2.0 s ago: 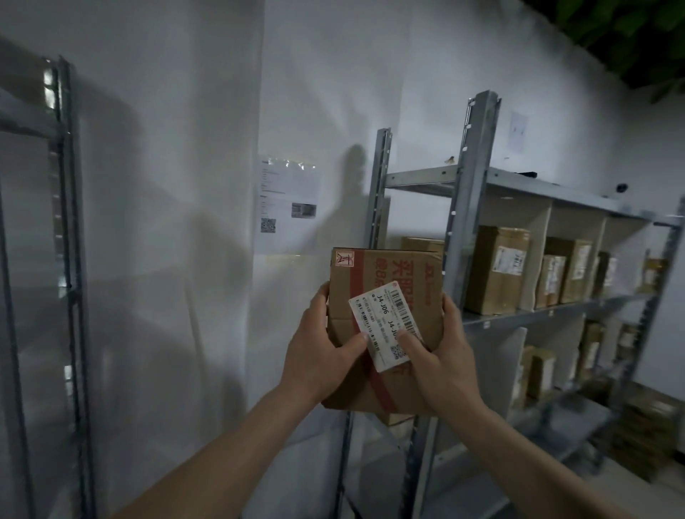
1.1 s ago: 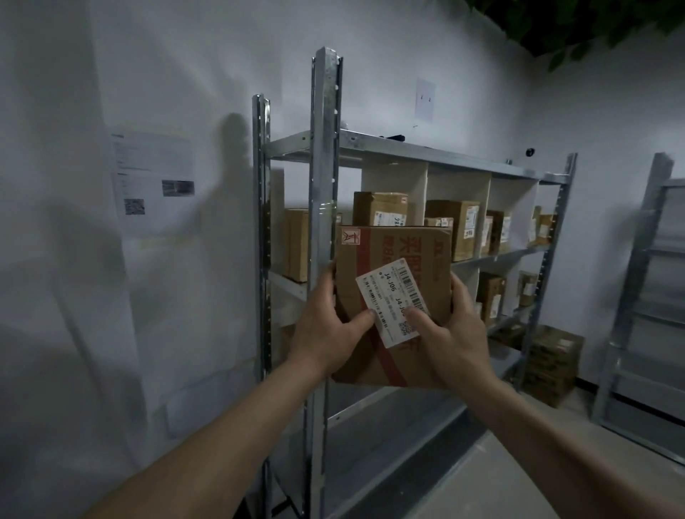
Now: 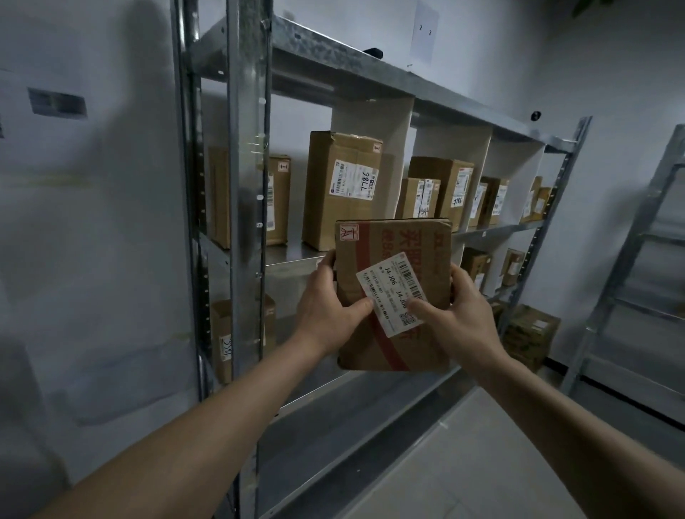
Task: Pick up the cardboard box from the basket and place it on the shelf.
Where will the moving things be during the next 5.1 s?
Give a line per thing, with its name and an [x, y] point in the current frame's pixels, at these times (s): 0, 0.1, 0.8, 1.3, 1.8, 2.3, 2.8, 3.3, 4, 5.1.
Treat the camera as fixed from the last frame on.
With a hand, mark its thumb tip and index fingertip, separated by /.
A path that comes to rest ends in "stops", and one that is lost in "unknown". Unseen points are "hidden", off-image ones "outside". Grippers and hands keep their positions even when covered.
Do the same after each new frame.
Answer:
cardboard box with red print: [393, 295] [392, 295] [370, 297] [351, 318] [334, 334] [324, 349] [321, 353] [318, 349] [320, 342] [316, 337]
left hand: [376, 296]/[354, 261] [374, 296]/[352, 260] [372, 295]/[350, 278] [363, 317]/[338, 302] [340, 336]/[311, 318] [331, 352]/[310, 330] [327, 361]/[308, 346] [320, 354]/[304, 341] [328, 348]/[290, 326] [370, 348]/[324, 315]
right hand: [406, 299]/[430, 261] [403, 298]/[427, 261] [394, 296]/[404, 269] [382, 320]/[385, 290] [358, 336]/[359, 309] [349, 343]/[347, 321] [344, 353]/[340, 335] [338, 349]/[335, 333] [339, 346]/[340, 332] [386, 343]/[384, 305]

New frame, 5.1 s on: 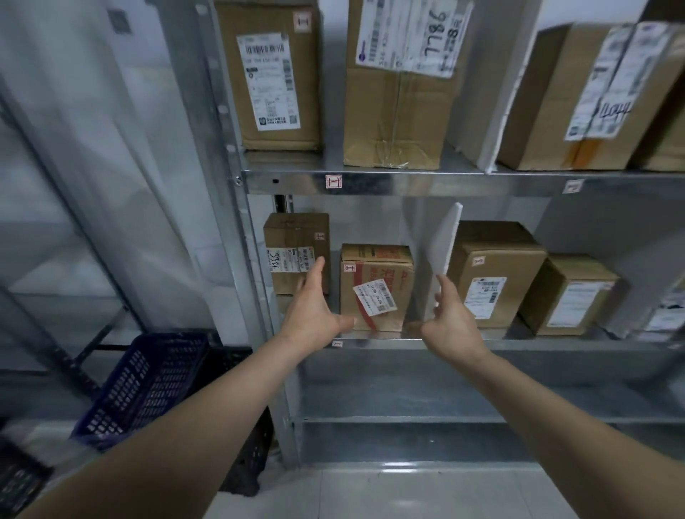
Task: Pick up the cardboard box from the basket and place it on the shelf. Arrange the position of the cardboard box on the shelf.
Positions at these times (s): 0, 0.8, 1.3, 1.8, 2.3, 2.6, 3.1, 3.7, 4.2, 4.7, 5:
tall box with sideways 7786 label: [405, 77] [405, 77] [405, 77] [405, 77] [405, 77] [404, 72] [404, 72] [407, 71] [407, 63] stops
left hand: [364, 322]/[320, 254] [331, 147]/[281, 83] outside [294, 39]/outside [379, 69]/outside [383, 105]/[336, 36] [369, 115]/[351, 58] [373, 113]/[351, 53] [381, 108]/[334, 37] [382, 100]/[333, 41] [377, 85]/[338, 26]
right hand: [405, 326]/[439, 271] [430, 127]/[475, 85] outside [344, 15]/outside [423, 63]/outside [422, 98]/[461, 41] [417, 105]/[442, 62] [418, 105]/[445, 60] [415, 97]/[459, 32] [406, 74]/[458, 13] [404, 55]/outside

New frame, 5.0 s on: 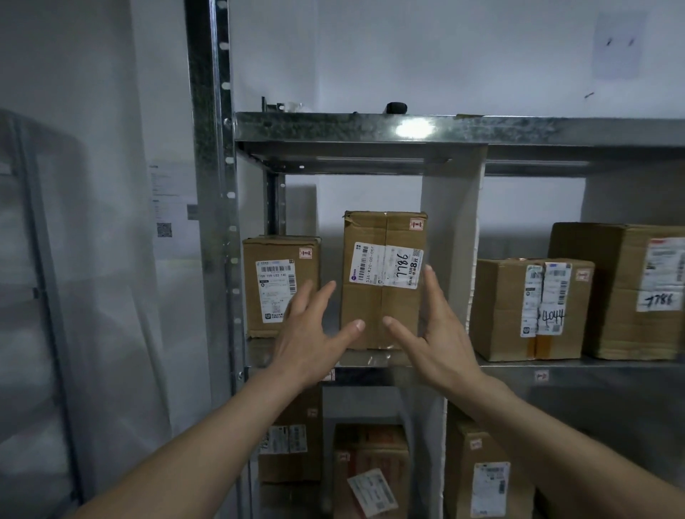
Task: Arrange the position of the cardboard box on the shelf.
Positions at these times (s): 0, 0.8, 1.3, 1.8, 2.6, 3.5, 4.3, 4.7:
orange-taped box marked 4044: [533, 309] [533, 309] [533, 309] [533, 309] [533, 309] [531, 305] [515, 300] [517, 300]
left hand: [361, 319]/[332, 275] [468, 343]/[430, 288] [624, 343]/[540, 279] [651, 330]/[553, 279] [581, 340]/[518, 283] [509, 326]/[474, 279] [498, 320]/[465, 274] [502, 324]/[468, 276]
right hand: [379, 312]/[426, 256] [502, 353]/[566, 290] [618, 348]/[676, 281] [641, 341]/[676, 274] [613, 339]/[647, 287] [558, 320]/[566, 296] [542, 315]/[550, 294] [544, 314]/[562, 288]

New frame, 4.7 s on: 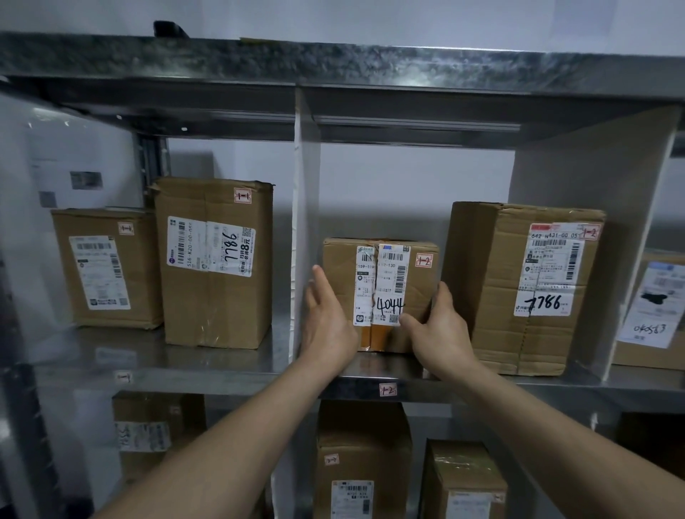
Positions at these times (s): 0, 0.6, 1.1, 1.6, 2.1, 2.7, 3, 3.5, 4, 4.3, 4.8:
7786 box with red-marked label: [524, 288] [524, 288] [524, 288] [524, 288] [524, 288] [521, 288] [510, 283] [505, 280] [514, 279] stops
left hand: [350, 323]/[312, 262] [397, 329]/[358, 263] [472, 329]/[427, 269] [583, 336]/[518, 277] [573, 343]/[504, 267] [499, 335]/[463, 272] [486, 325]/[458, 270] [482, 321]/[458, 269] [497, 328]/[465, 266] [520, 336]/[483, 272] [605, 358]/[536, 300]
right hand: [401, 313]/[436, 281] [423, 322]/[470, 276] [524, 332]/[576, 278] [640, 343]/[671, 283] [605, 346]/[637, 284] [548, 329]/[547, 302] [537, 325]/[533, 301] [533, 323]/[527, 300] [536, 323]/[548, 286] [547, 331]/[580, 278] [638, 372]/[667, 297]

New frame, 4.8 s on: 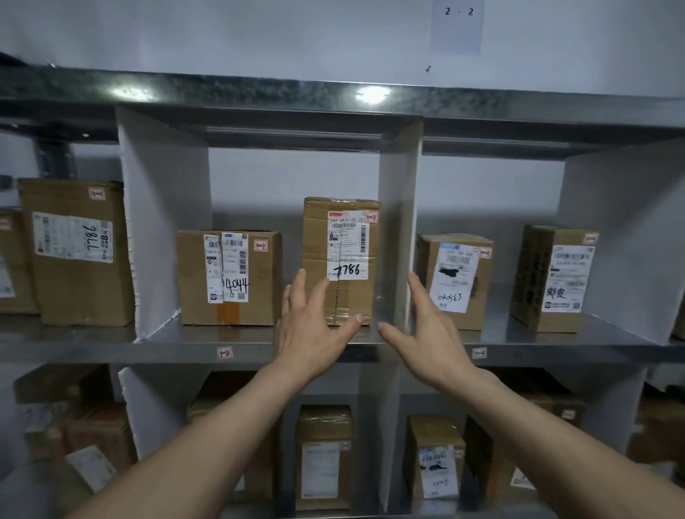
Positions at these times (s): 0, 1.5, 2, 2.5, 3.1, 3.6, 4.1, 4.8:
left hand: [359, 313]/[326, 272] [495, 307]/[449, 259] [475, 302]/[425, 261] [465, 302]/[420, 262] [466, 299]/[423, 257] [496, 295]/[463, 249] [563, 302]/[528, 252] [625, 311]/[584, 257]
right hand: [376, 321]/[410, 266] [509, 313]/[540, 274] [478, 299]/[494, 268] [478, 297]/[467, 268] [475, 296]/[479, 265] [497, 298]/[516, 257] [571, 303]/[587, 256] [639, 313]/[666, 255]

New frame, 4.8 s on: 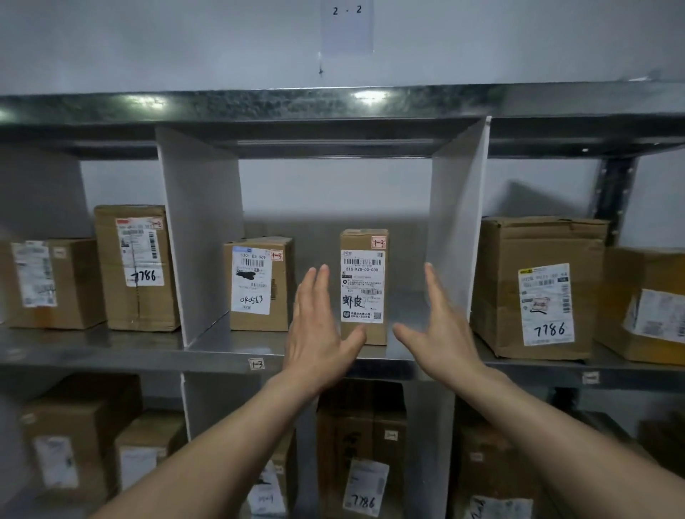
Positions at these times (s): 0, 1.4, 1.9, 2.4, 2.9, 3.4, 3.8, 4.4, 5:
7786 box with yellow-marked label: [538, 287] [538, 287] [538, 287] [538, 287] [538, 287] [538, 287] [538, 287] [543, 287] [523, 280]
left hand: [364, 323]/[321, 262] [348, 310]/[346, 265] [360, 314]/[333, 265] [380, 318]/[343, 274] [516, 357]/[457, 298] [583, 349]/[525, 289] [584, 341]/[529, 278] [527, 327]/[484, 272] [503, 316]/[474, 266]
right hand: [389, 324]/[428, 260] [376, 307]/[375, 279] [369, 311]/[400, 270] [382, 341]/[405, 279] [516, 385]/[520, 312] [575, 371]/[593, 299] [570, 349]/[623, 289] [561, 327]/[588, 279] [545, 320]/[547, 284]

